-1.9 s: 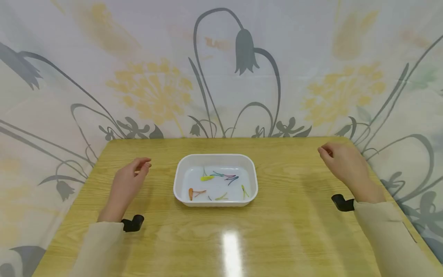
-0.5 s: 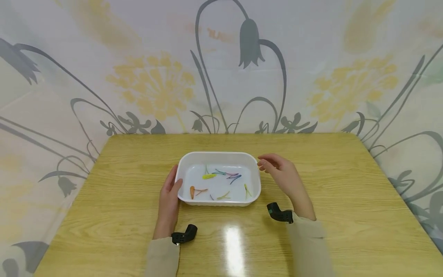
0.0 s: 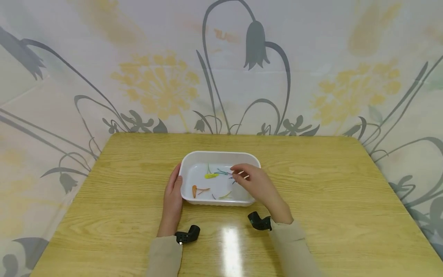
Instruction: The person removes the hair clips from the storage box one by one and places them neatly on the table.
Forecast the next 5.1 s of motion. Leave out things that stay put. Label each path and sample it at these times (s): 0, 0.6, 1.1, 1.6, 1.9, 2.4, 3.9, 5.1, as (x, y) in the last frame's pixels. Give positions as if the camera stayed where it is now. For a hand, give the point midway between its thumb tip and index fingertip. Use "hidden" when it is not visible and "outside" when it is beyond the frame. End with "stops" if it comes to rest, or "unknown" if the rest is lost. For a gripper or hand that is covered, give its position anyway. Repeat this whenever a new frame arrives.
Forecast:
yellow hair clip: (226, 196) (226, 196) (225, 193) (225, 190) (224, 187) (221, 180) (260, 165) (275, 168)
right hand: (233, 173) (226, 192) (229, 193) (232, 192) (231, 187) (227, 183) (266, 166) (282, 169)

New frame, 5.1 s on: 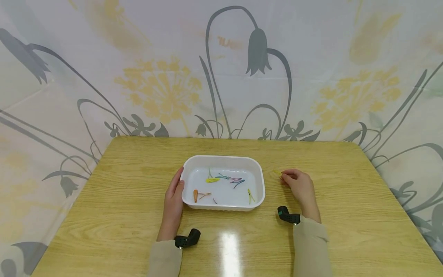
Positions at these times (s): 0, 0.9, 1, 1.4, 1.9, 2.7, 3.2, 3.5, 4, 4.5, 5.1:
right hand: (283, 173) (285, 176) (285, 176) (286, 170) (281, 163) (251, 165) (234, 175) (227, 181) (219, 193) (218, 201) (214, 193)

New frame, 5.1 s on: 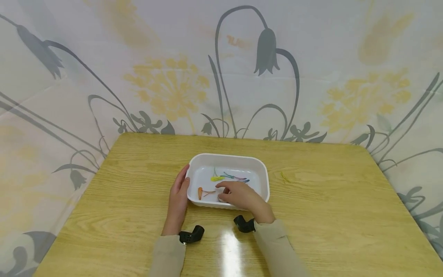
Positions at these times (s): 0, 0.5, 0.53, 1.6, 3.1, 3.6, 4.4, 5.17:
dark red hair clip: hidden hidden hidden (221, 186) (258, 166) (272, 164) (291, 165) (293, 172)
right hand: (219, 192) (212, 196) (212, 196) (221, 187) (261, 168) (274, 165) (293, 165) (296, 172)

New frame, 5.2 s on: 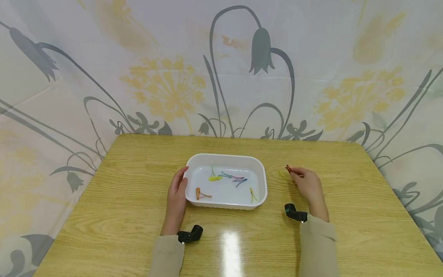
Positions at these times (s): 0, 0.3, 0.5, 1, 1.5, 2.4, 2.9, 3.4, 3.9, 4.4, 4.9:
right hand: (292, 170) (292, 173) (293, 173) (292, 175) (292, 174) (285, 164) (261, 166) (251, 172) (242, 185) (241, 189) (245, 186)

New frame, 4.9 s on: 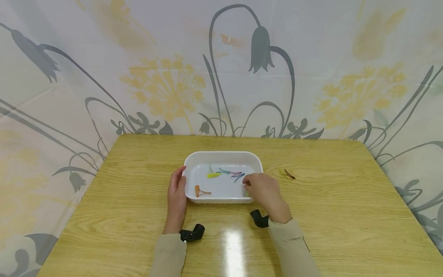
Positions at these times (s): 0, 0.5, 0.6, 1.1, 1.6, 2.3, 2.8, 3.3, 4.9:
yellow hair clip: hidden hidden hidden (247, 183) (249, 180) (256, 177) (254, 171) (268, 167) (289, 170)
right hand: (245, 185) (249, 185) (249, 185) (247, 180) (248, 177) (257, 171) (262, 170) (275, 165) (294, 167)

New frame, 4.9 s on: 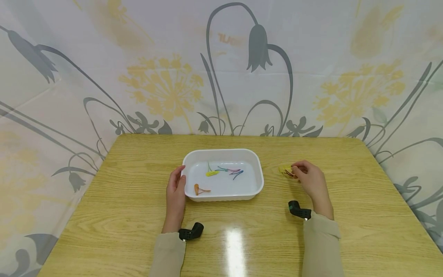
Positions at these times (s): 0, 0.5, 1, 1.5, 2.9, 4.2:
yellow hair clip: (288, 168) (293, 170) (296, 173) stops
right hand: (293, 166) (299, 168) (303, 170) (303, 171) (299, 163) (225, 171)

